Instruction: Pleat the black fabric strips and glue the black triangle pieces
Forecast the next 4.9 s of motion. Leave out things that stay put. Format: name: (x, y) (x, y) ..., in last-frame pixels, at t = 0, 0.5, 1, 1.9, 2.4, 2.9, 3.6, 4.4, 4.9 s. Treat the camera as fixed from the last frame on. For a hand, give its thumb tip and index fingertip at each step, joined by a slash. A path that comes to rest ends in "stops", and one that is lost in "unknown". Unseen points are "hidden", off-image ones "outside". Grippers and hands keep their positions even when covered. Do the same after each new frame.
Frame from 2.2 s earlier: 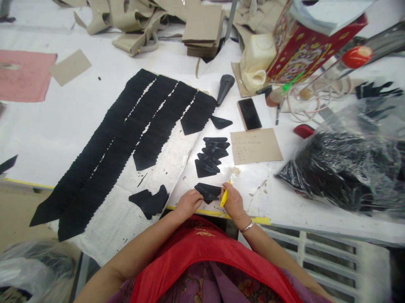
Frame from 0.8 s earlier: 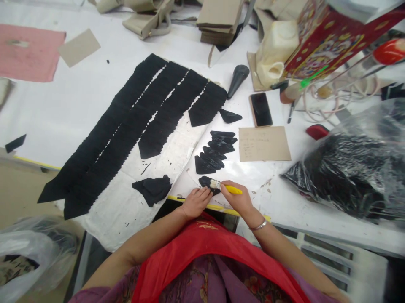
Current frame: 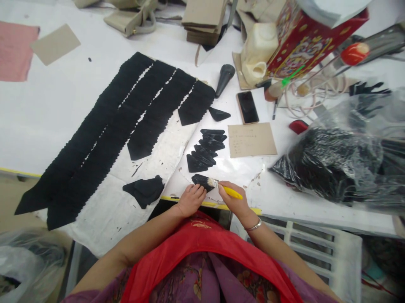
yellow-handled glue brush: (225, 189) (239, 185) (220, 188) (219, 182) (208, 185) (236, 191) (231, 195) (235, 191) (219, 187)
black triangle piece: (202, 182) (202, 182) (193, 162) (192, 168) stops
black triangle piece: hidden hidden (207, 182) (204, 186) (204, 186) (204, 186) (210, 188) (189, 172) (190, 173)
left hand: (201, 198)/(207, 192) (202, 192)/(204, 192) (188, 175)/(192, 171) (207, 207)/(212, 196) (204, 203)/(207, 194) (204, 203)/(208, 193) (203, 197)/(205, 196) (189, 189)/(194, 184) (204, 201)/(209, 194)
right hand: (225, 187)/(222, 185) (234, 186)/(234, 176) (216, 189)/(214, 183) (213, 180)/(210, 179) (206, 184)/(203, 182) (227, 188)/(224, 186) (226, 192)/(225, 183) (228, 189)/(227, 180) (215, 184)/(212, 183)

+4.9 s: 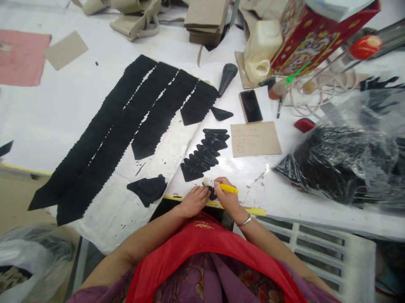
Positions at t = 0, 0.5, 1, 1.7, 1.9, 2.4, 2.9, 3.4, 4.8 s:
yellow-handled glue brush: (221, 186) (246, 201) (251, 204) (237, 196) (236, 197) (233, 191) (244, 190) (216, 187) (215, 189)
black triangle piece: (211, 191) (211, 191) (211, 191) (218, 190) (219, 189) (217, 188) (186, 178) stops
left hand: (207, 200)/(211, 193) (209, 201)/(212, 193) (211, 199)/(214, 196) (213, 200)/(213, 199) (214, 199)/(213, 199) (207, 189)/(209, 190) (188, 196)/(193, 192) (202, 201)/(207, 194) (214, 206)/(218, 201)
right hand: (217, 183)/(215, 183) (241, 198)/(239, 198) (245, 200)/(243, 194) (233, 196)/(231, 190) (234, 197)/(232, 190) (225, 193)/(228, 185) (236, 189)/(239, 180) (212, 186)/(209, 186) (212, 190)/(208, 188)

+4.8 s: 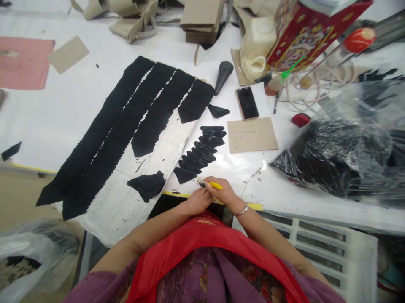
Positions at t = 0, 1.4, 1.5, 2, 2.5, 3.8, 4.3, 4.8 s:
yellow-handled glue brush: (211, 183) (231, 188) (229, 189) (198, 190) (166, 178) (272, 61) (297, 40) (254, 58)
black triangle piece: (204, 186) (183, 183) stops
left hand: (211, 200)/(215, 197) (178, 194)/(183, 193) (179, 197)/(185, 193) (138, 182)/(133, 184) (131, 194)/(131, 193) unknown
right hand: (208, 184)/(205, 183) (225, 187)/(225, 180) (222, 187)/(222, 180) (191, 192)/(189, 184) (161, 182)/(158, 175) (286, 46)/(285, 63) (288, 35)/(289, 48) (261, 40)/(264, 51)

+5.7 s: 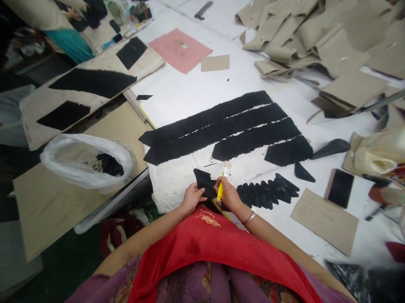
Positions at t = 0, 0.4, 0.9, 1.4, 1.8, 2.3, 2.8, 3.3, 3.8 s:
yellow-handled glue brush: (222, 184) (216, 179) (221, 184) (235, 178) (241, 175) (243, 172) (231, 175) (203, 178) (199, 179)
small pile of black fabric pieces: (206, 183) (203, 182) (204, 181) (204, 183) (203, 183) (204, 185) (189, 176) stops
small stack of black triangles: hidden hidden hidden (220, 179) (226, 175) (226, 171) (213, 175) (191, 186) (186, 187)
left hand: (204, 188)/(202, 187) (203, 186)/(202, 180) (204, 191)/(205, 191) (202, 178)/(205, 171) (201, 180)/(203, 175) (200, 183)/(204, 179) (182, 180)/(186, 181) (182, 177)/(183, 175) (182, 168)/(185, 168)
right hand: (217, 188)/(215, 182) (212, 184)/(210, 181) (216, 190)/(213, 186) (229, 180)/(228, 175) (235, 176)/(234, 171) (235, 174)/(235, 169) (223, 177)/(223, 173) (199, 182)/(196, 179) (192, 184)/(192, 180)

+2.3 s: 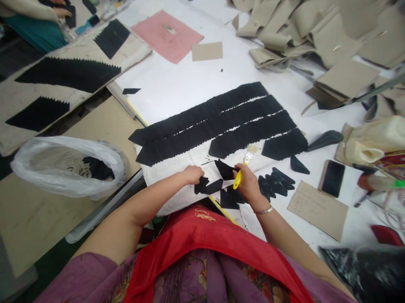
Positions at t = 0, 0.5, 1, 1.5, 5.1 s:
yellow-handled glue brush: (242, 170) (230, 174) (201, 178) (198, 180) outside
black cone-shaped tool: (326, 140) (326, 140) (326, 140) hidden outside
small pile of black fabric pieces: (202, 184) (188, 177) (189, 175) (192, 177) hidden
small stack of black triangles: (225, 170) (212, 175) (189, 187) (184, 189) hidden
left hand: (198, 182)/(201, 178) (179, 181)/(184, 182) (179, 178)/(179, 175) (179, 169)/(182, 168) unknown
right hand: (234, 172)/(234, 167) (222, 177)/(222, 172) (198, 183)/(195, 180) (190, 186)/(190, 181) outside

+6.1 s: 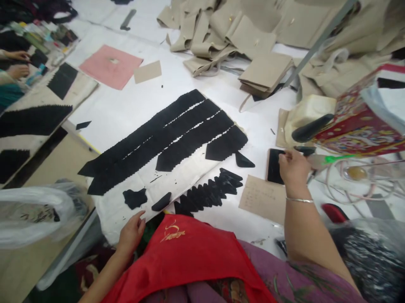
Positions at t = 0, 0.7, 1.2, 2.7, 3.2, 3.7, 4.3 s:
small pile of black fabric pieces: (135, 199) (141, 195) (141, 196) (131, 197) (123, 196) (128, 195) (125, 198)
black triangle piece: (162, 202) (162, 202) (162, 202) (160, 200) (141, 209) (140, 197) (137, 194)
left hand: (146, 219)/(147, 212) (128, 206)/(131, 199) (118, 200)/(120, 194) (125, 199)/(128, 192) (129, 210)/(131, 212) (126, 195)/(128, 190) (122, 203)/(127, 199)
right hand: (284, 156)/(287, 152) (186, 214)/(187, 212) (183, 213)/(183, 212) (156, 203)/(160, 206) (129, 211)/(137, 206) (130, 203)/(132, 210) (131, 204)/(132, 203)

